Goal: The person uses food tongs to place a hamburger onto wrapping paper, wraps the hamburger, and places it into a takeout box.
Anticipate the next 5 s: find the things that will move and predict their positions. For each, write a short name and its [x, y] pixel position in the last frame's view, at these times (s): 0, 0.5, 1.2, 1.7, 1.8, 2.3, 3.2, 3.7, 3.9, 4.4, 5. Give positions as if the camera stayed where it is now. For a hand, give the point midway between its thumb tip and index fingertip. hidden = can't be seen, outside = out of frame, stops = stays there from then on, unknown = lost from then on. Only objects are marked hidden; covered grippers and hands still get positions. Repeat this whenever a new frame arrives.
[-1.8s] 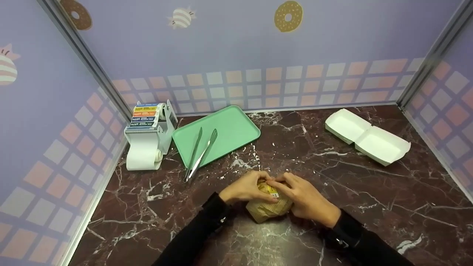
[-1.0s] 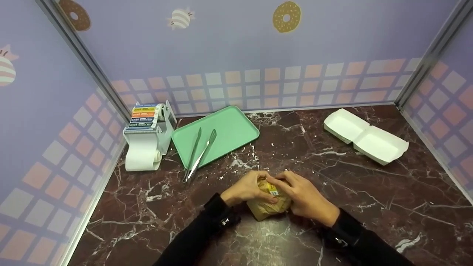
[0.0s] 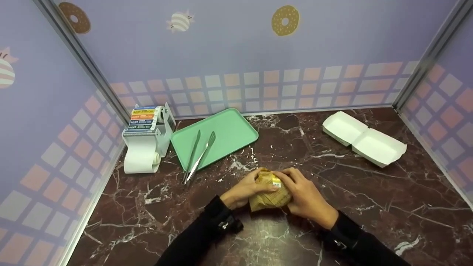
paper-wrapped hamburger: [269, 192] [269, 191] [269, 191] [268, 193] [268, 193] [267, 196] [277, 195] stops
green and white clamshell takeout box: [363, 140] [363, 140] [363, 140] [363, 140] [363, 140] [363, 140] [363, 140] [363, 140] [363, 137] [365, 138] [338, 149]
left hand: [273, 179] [275, 180] [275, 181] [272, 182] [272, 182] [268, 180] [273, 192] stops
right hand: [279, 182] [278, 182] [279, 182] [276, 186] [275, 187] [271, 192] [285, 180] [344, 139] [352, 140] [345, 146] [322, 151]

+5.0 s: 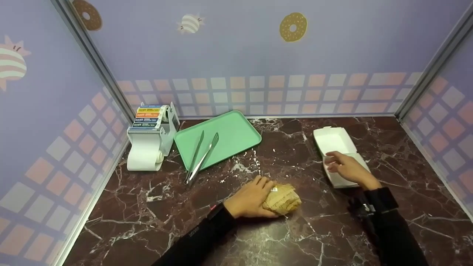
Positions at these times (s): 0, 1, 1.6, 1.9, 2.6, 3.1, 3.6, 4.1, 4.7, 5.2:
paper-wrapped hamburger: [281, 199] [288, 210] [289, 213] [290, 213] [290, 215] [289, 209] [286, 171] [282, 174] stops
green and white clamshell takeout box: [341, 154] [289, 158] [283, 160] stops
left hand: [274, 196] [281, 207] [281, 211] [281, 211] [280, 213] [280, 206] [282, 169] [273, 169] [269, 172] [267, 170]
right hand: [324, 157] [278, 161] [274, 164] [272, 165] [267, 163] [281, 145] [284, 162] [283, 166] stops

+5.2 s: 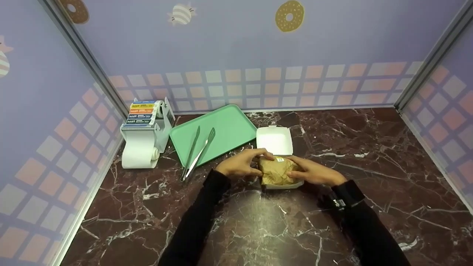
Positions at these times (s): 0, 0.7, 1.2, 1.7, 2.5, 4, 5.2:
left hand: [265, 165] [266, 162] [267, 165] [266, 164] [278, 167] [276, 169] [269, 165]
right hand: [281, 163] [282, 162] [281, 162] [283, 157] [282, 159] [293, 163] [292, 163]

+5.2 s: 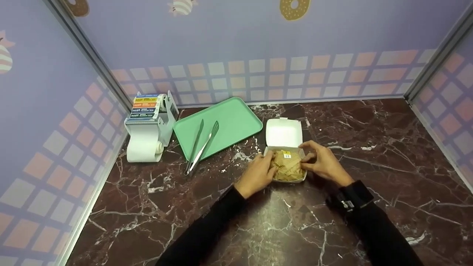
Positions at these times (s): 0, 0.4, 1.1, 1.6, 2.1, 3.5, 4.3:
green and white clamshell takeout box: [285, 150] [285, 150] [282, 152] [282, 152] [282, 152] [285, 164] [285, 167]
left hand: [274, 158] [274, 159] [267, 166] [265, 161] [263, 147] [267, 164] [265, 166]

